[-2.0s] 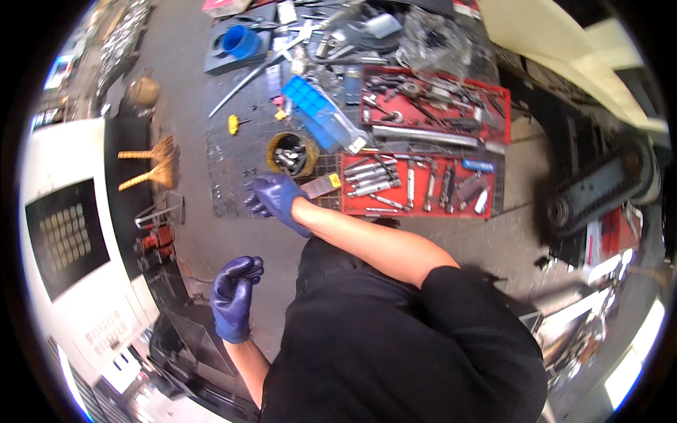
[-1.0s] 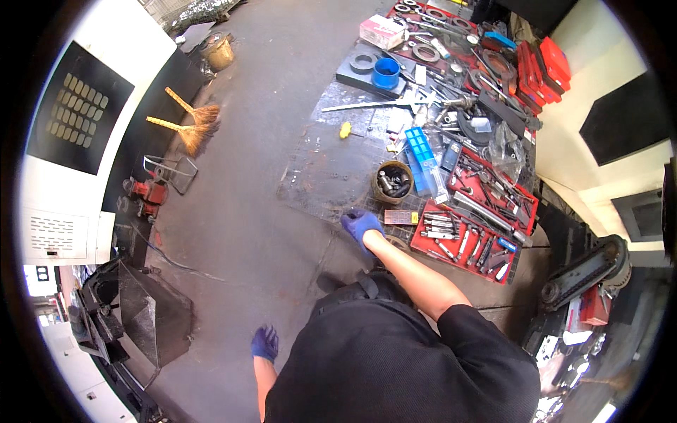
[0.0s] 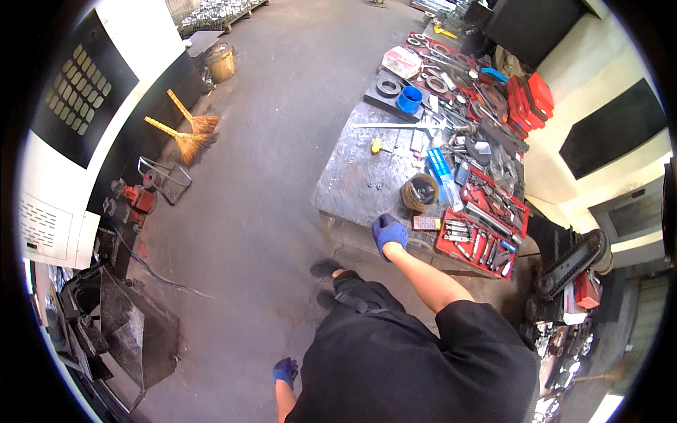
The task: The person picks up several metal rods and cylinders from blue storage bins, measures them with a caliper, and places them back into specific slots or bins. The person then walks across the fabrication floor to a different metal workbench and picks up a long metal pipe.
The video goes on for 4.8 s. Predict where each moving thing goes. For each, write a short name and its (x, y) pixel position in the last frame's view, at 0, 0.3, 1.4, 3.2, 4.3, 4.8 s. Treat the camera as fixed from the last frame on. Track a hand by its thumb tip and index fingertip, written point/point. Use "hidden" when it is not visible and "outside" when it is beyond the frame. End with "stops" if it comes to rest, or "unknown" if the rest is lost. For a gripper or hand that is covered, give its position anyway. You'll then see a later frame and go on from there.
left hand: (287, 358)/(291, 359) (284, 359)/(288, 362) (340, 398)/(346, 393) outside outside unknown
right hand: (378, 221)/(381, 221) (365, 218)/(367, 219) (220, 322)/(224, 319) outside unknown

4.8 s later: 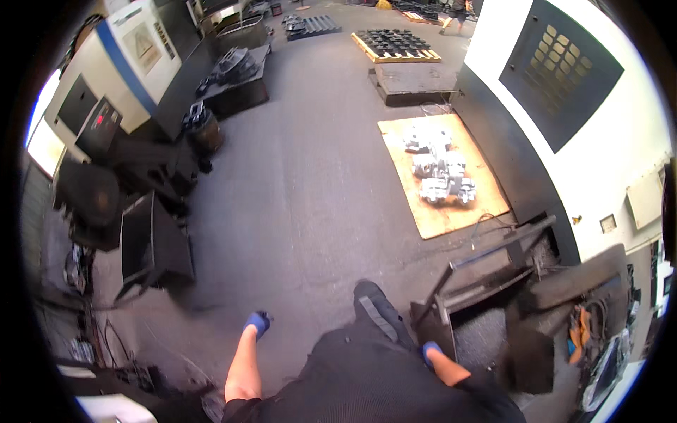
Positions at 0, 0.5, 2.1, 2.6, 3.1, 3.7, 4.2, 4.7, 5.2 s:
left hand: (274, 316)/(275, 317) (266, 228)/(265, 232) (302, 40)/(300, 42) (310, 31)/(307, 33) (321, 17)/(320, 18) (347, 9)/(344, 10) (376, 8)/(374, 8) (404, 8)/(404, 8) (425, 10)/(423, 10)
right hand: (420, 342)/(423, 345) (379, 167)/(384, 171) (358, 58)/(360, 61) (359, 19)/(360, 22) (357, 21)/(358, 24) (382, 9)/(383, 11) (401, 16)/(400, 19) (421, 16)/(420, 18) (442, 12)/(442, 14)

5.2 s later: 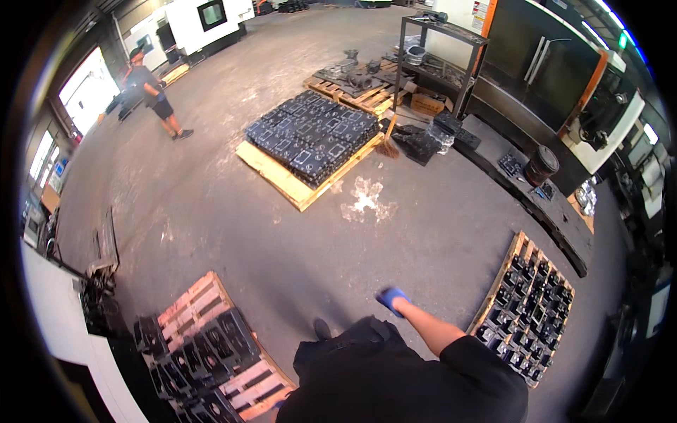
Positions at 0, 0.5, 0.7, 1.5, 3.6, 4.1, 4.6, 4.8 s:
left hand: (299, 382)/(299, 386) (256, 275)/(259, 275) (270, 286)/(272, 287) (359, 153)/(354, 155) (452, 148)/(452, 151) (450, 142)/(450, 145) (447, 187)/(446, 194) (438, 194)/(438, 199)
right hand: (377, 299)/(380, 297) (397, 309)/(401, 313) (397, 245)/(397, 252) (436, 235)/(432, 242) (467, 49)/(469, 46) (467, 48)/(469, 44) (470, 46)/(475, 43) (460, 50)/(464, 48)

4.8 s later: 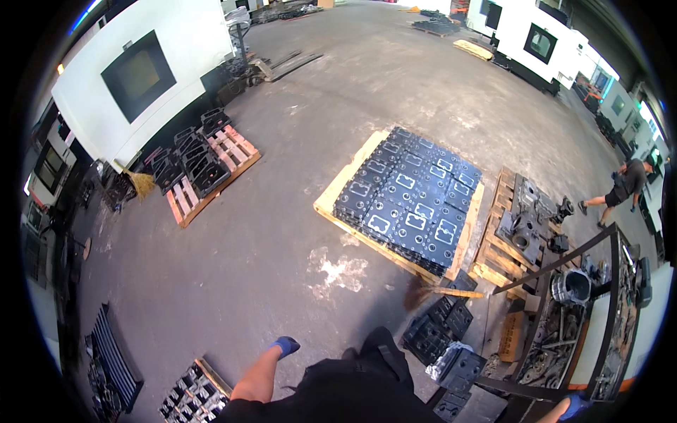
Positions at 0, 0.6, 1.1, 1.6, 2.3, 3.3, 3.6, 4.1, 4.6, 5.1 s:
left hand: (298, 346)/(296, 346) (242, 294)/(243, 299) (235, 198)/(231, 201) (269, 139)/(270, 142) (346, 79)/(345, 81) (423, 60)/(421, 62) (455, 62)/(455, 63) (455, 64)/(453, 64) (501, 70)/(498, 71) (511, 75)/(509, 76)
right hand: (582, 377)/(587, 381) (324, 214)/(328, 211) (337, 204)/(338, 210) (346, 155)/(345, 160) (397, 107)/(395, 111) (444, 85)/(444, 89) (449, 93)/(447, 96) (511, 74)/(512, 77) (497, 90)/(496, 91) (549, 92)/(550, 95)

